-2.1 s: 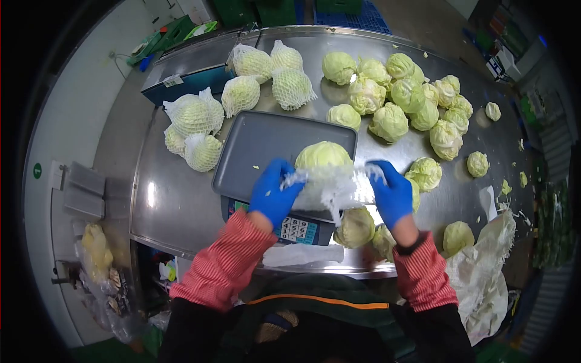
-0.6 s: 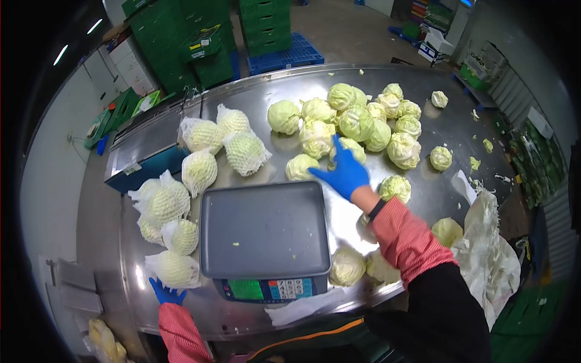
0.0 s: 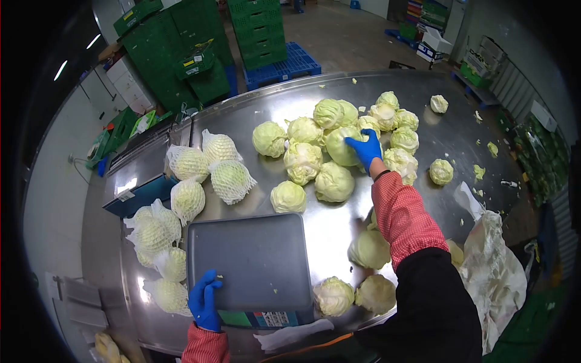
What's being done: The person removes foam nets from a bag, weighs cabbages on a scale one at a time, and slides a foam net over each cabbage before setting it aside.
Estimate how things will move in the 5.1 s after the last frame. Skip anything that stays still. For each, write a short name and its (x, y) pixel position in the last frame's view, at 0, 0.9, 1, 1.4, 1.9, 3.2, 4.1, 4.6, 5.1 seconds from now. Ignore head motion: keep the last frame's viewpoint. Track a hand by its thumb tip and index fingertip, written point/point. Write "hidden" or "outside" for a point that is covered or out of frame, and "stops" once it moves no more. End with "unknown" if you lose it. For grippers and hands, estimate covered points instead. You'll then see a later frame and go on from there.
green cabbage: (344, 145) (296, 196) (269, 242) (278, 289) stops
white foam net: hidden hidden hidden hidden hidden (434, 280) (363, 340) (328, 354) (312, 321)
white woven sack: (490, 277) (490, 277) (490, 277) (490, 277) (490, 322) (482, 289) stops
left hand: (209, 287)/(209, 274) (232, 287)/(240, 278) (233, 293)/(242, 282) (290, 322)/(301, 309) (456, 348)/(473, 330) (411, 292)/(410, 284) (372, 314)/(379, 299) (316, 324)/(322, 311) (285, 332)/(274, 319)
right hand: (342, 145)/(362, 129) (306, 217)/(311, 166) (285, 265)/(276, 213) (390, 289)/(416, 258) (440, 340)/(436, 330) (465, 266)/(475, 241) (389, 309)/(385, 292) (335, 339)/(333, 335) (336, 298)/(332, 290)

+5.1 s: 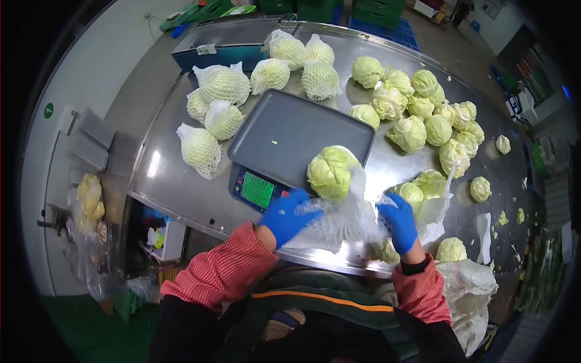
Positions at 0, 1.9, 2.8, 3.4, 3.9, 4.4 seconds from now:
green cabbage: (333, 172) (175, 121) (176, 108) stops
white foam net: (343, 221) (174, 121) (176, 108) stops
pale green cabbage: (408, 133) (411, 130) (351, 145) stops
white foam net: hidden hidden (468, 196) (393, 219) (346, 246) (373, 224)
left hand: (317, 215)/(310, 201) (170, 133)/(169, 135) (381, 213)/(391, 210) (427, 204)/(413, 185) (365, 194)/(380, 197) (345, 215)/(344, 208)
right hand: (381, 205)/(379, 198) (413, 127)/(437, 122) (403, 153)/(431, 137) (440, 195)/(448, 180) (387, 211)/(391, 204) (399, 196)/(392, 187)

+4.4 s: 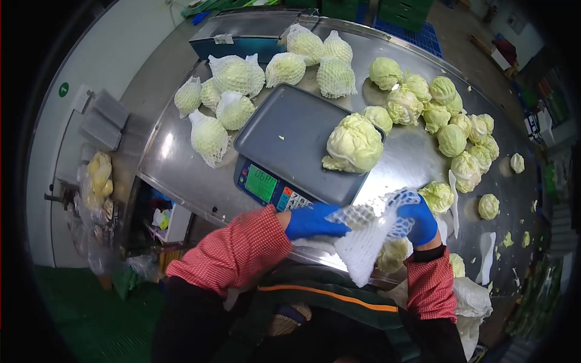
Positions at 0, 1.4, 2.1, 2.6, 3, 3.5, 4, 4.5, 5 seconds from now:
pale green cabbage: (354, 143) (202, 175) (210, 168) stops
white foam net: (370, 231) (202, 175) (210, 168) stops
large whitish cabbage: (466, 172) (466, 172) (468, 172) (457, 173) (464, 169) (355, 151) (353, 155) stops
white foam net: (454, 204) (454, 204) (454, 204) (454, 204) (454, 204) (454, 204) (466, 178) (368, 249) (357, 250)
left hand: (342, 219)/(343, 212) (185, 165)/(203, 156) (297, 161)/(298, 141) (445, 174)/(443, 155) (460, 148)/(456, 154) (346, 139)/(344, 131) (421, 220)/(422, 221) (407, 220)/(410, 221) (362, 200)/(365, 198)
right hand: (399, 206)/(394, 196) (250, 195)/(257, 177) (473, 165)/(482, 171) (465, 174)/(474, 174) (469, 172)/(481, 172) (393, 167)/(406, 142) (468, 198)/(469, 195) (422, 229)/(427, 226) (378, 241)/(369, 236)

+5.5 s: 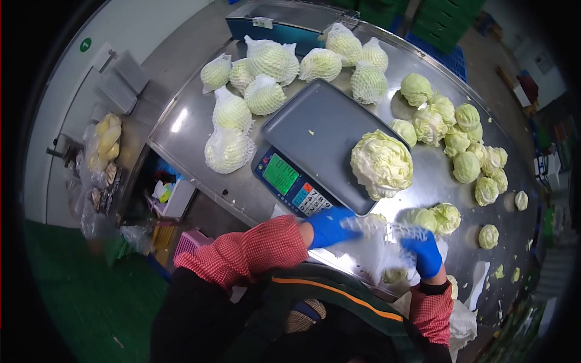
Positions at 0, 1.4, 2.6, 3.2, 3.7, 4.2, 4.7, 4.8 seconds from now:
large whitish cabbage: (382, 164) (216, 162) (206, 99) stops
white foam net: (381, 243) (219, 163) (206, 99) stops
pale green cabbage: (451, 287) (451, 287) (450, 293) (374, 161) (370, 179) stops
white foam net: (437, 264) (437, 264) (437, 264) (437, 264) (422, 269) (405, 264) (352, 264) (348, 264)
left hand: (362, 234)/(355, 226) (199, 136)/(220, 124) (389, 221)/(396, 219) (371, 256)/(376, 254) (398, 274)/(405, 271) (428, 236)/(422, 211) (379, 221)/(391, 229) (368, 213)/(382, 220)
right hand: (408, 238)/(408, 231) (257, 187)/(255, 163) (466, 296)/(458, 287) (383, 165)/(406, 143) (441, 258)/(448, 260) (439, 235)/(448, 221) (391, 250)/(394, 248) (373, 255)/(372, 250)

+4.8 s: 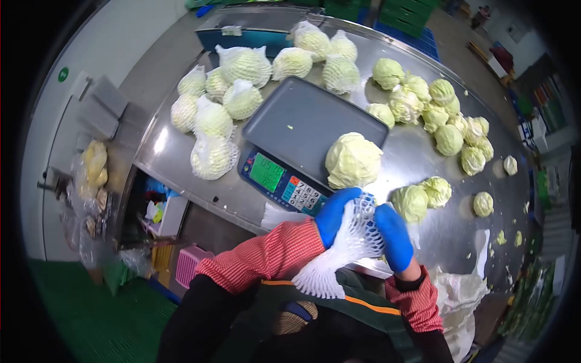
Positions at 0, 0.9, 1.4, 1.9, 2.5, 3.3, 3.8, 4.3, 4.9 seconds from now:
pale green cabbage: (353, 162) (347, 174) (257, 122) (204, 81) (209, 86) stops
white foam net: (345, 245) (352, 167) (261, 126) (203, 81) (209, 86) stops
small leafy cabbage: (436, 191) (436, 191) (436, 191) (436, 191) (436, 191) (364, 125) (318, 127) stops
small pale cabbage: (483, 204) (483, 204) (483, 204) (483, 204) (479, 205) (398, 162) (351, 145) (356, 153) (356, 153)
white foam net: hidden hidden hidden (390, 214) (390, 214) (390, 214) (390, 214) (390, 214) (398, 251)
loose cabbage leaf: hidden hidden hidden hidden hidden hidden hidden (281, 160) (468, 262)
left hand: (356, 192)/(371, 197) (319, 127)/(338, 133) (225, 120)/(241, 108) (199, 88)/(190, 94) (444, 196)/(452, 163) (378, 132)/(368, 97) (320, 137)/(298, 104) (347, 130)/(351, 124) (410, 246)/(399, 257)
right hand: (368, 231)/(366, 227) (397, 159)/(381, 153) (290, 119)/(272, 119) (413, 159)/(423, 152) (480, 198)/(486, 203) (408, 178)/(429, 144) (348, 154)/(368, 119) (440, 193)/(440, 187) (431, 244)/(427, 238)

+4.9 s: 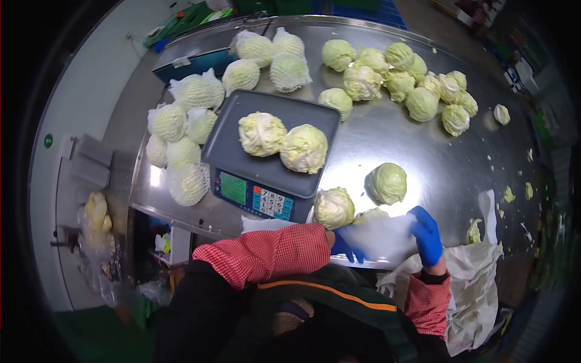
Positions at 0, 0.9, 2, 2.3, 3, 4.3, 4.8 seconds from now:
small leafy cabbage: (262, 134) (262, 134) (262, 134) (262, 134) (254, 152) (223, 195) (238, 131)
small pale cabbage: (303, 149) (303, 149) (303, 149) (303, 149) (298, 169) (290, 175) (283, 114)
white foam net: (381, 238) (305, 238) (308, 220) (303, 209) (278, 156) (260, 186) (262, 125)
left hand: (383, 234)/(378, 246) (325, 208)/(338, 204) (300, 207)/(310, 214) (265, 207)/(264, 189) (240, 127)/(248, 131) (232, 166)/(249, 166) (257, 149)/(261, 134)
right hand: (408, 227)/(403, 221) (344, 193)/(349, 184) (324, 228)/(317, 212) (332, 198)/(332, 194) (318, 140)/(317, 149) (314, 153)/(297, 149) (308, 131)/(290, 133)

